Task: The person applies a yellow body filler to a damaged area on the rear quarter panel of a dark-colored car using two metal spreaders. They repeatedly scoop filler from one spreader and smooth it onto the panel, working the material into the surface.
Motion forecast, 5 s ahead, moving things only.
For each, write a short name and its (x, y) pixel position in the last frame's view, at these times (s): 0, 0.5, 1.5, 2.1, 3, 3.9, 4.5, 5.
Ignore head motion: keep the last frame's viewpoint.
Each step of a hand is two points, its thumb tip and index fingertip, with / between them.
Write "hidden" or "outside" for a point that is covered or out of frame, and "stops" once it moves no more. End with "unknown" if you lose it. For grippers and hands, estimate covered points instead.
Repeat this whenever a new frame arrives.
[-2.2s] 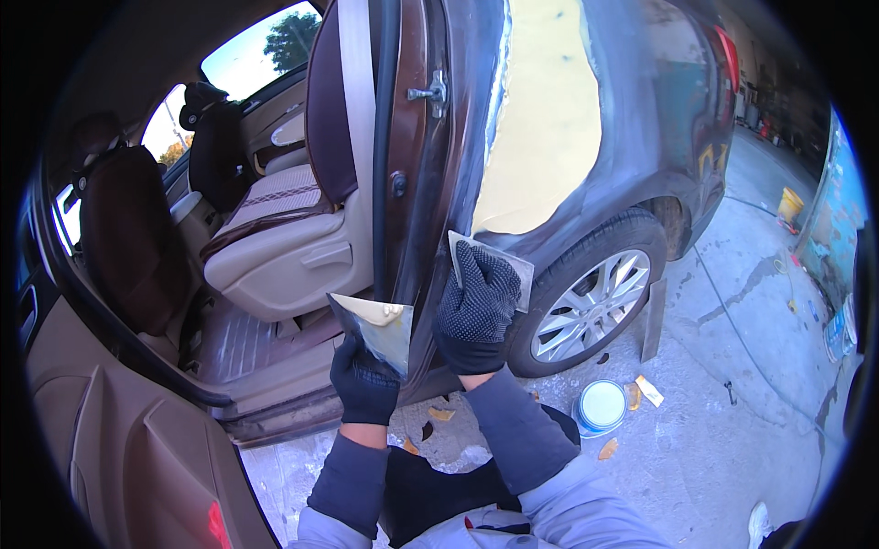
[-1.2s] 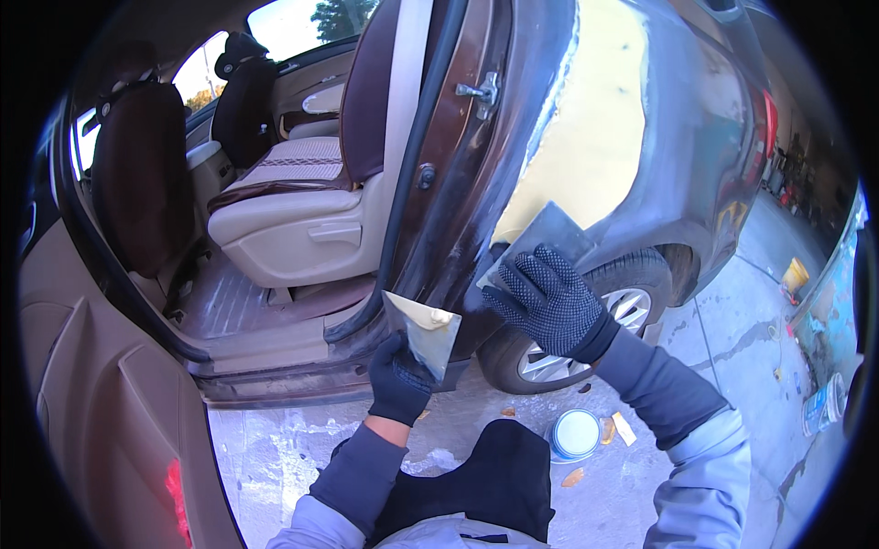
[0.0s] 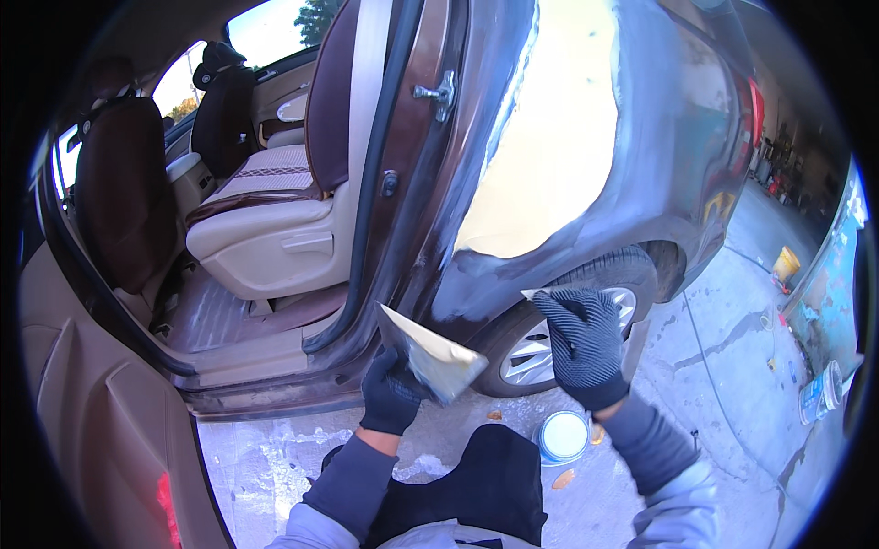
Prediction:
wide metal spreader with yellow filler: (431, 354) (501, 411) (381, 359) (391, 391) hidden hidden hidden (256, 40)
smaller metal spreader: (547, 294) (513, 376) (488, 386) (442, 380) hidden hidden hidden outside
left hand: (389, 353)/(405, 340) (453, 383)/(471, 372) (347, 381)/(351, 364) (362, 413)/(368, 402) unknown
right hand: (554, 326)/(538, 298) (511, 372)/(496, 344) (509, 356)/(506, 357) (456, 353)/(460, 353) unknown

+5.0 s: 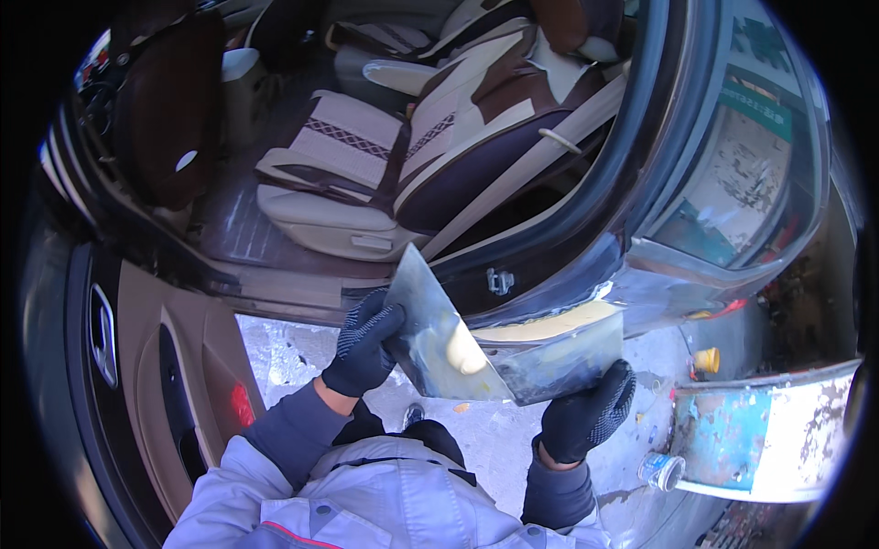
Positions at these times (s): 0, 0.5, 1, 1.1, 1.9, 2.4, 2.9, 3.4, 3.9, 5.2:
wide metal spreader with yellow filler: (437, 336) (473, 385) (437, 352) (442, 361) (460, 394) (430, 395) (444, 397) (443, 395) (450, 378) (454, 339)
smaller metal spreader: (563, 361) (512, 390) (536, 403) (551, 381) (609, 346) (585, 339) (579, 327) (572, 325) (556, 352) (579, 327)
left hand: (391, 312)/(404, 301) (446, 335)/(466, 334) (414, 319)/(435, 317) (418, 329)/(439, 327) (431, 367)/(447, 363) (408, 368)/(420, 363) (422, 370)/(433, 362) (423, 369)/(433, 361) (425, 354)/(437, 345) (435, 318)/(448, 320)
right hand: (597, 369)/(596, 366) (518, 370)/(515, 357) (550, 394)/(544, 383) (568, 381)/(568, 375) (623, 350)/(624, 343) (591, 350)/(600, 336) (596, 332)/(595, 323) (587, 330)/(584, 321) (566, 359)/(563, 347) (602, 332)/(596, 330)

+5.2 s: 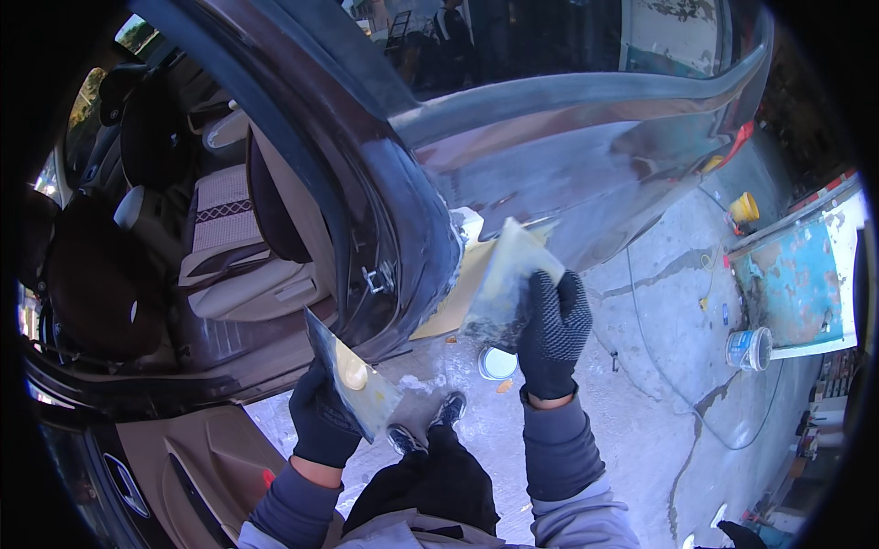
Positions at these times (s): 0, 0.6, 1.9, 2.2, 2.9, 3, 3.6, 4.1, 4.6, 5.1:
wide metal spreader with yellow filler: (350, 376) (350, 384) (313, 383) (316, 389) (334, 422) (338, 426) (373, 437) stops
smaller metal spreader: (508, 284) (503, 285) (423, 422) (456, 425) (519, 329) (521, 325) (519, 299) (519, 292) (513, 299) (501, 313)
left hand: (313, 366)/(333, 358) (313, 373)/(331, 357) (301, 384)/(314, 370) (309, 392)/(331, 385) (302, 415)/(323, 403) (305, 418)/(324, 407) (333, 427)/(349, 416) (339, 430)/(356, 418) stops
right hand: (546, 275)/(541, 274) (542, 274)/(538, 269) (432, 432)/(426, 408) (468, 416)/(455, 397) (545, 330)/(551, 316) (538, 321)/(537, 311) (528, 300)/(535, 287) (527, 291)/(537, 282) (521, 295)/(530, 284) (509, 307)/(518, 297)

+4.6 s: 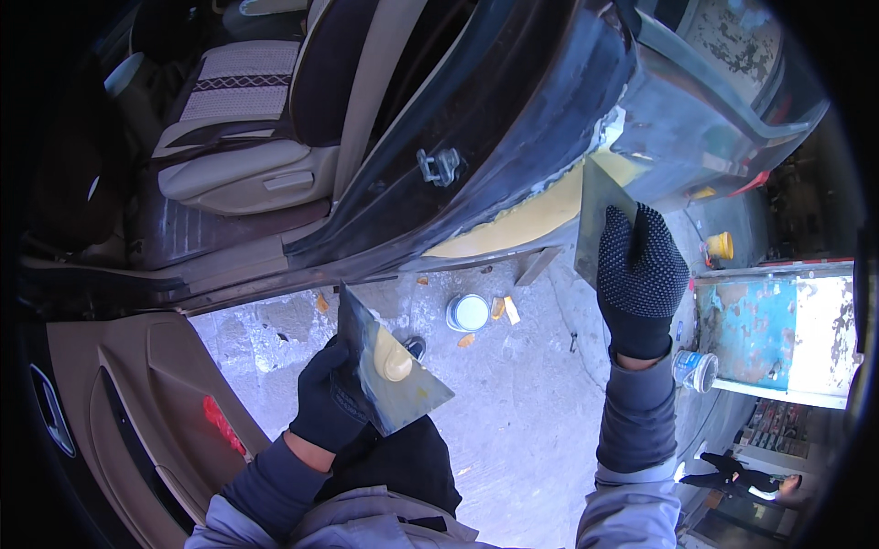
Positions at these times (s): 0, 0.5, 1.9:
smaller metal spreader: (602, 221) (575, 235) (520, 265)
right hand: (615, 218)/(621, 212) (588, 230)/(594, 225) (536, 256)/(540, 258)

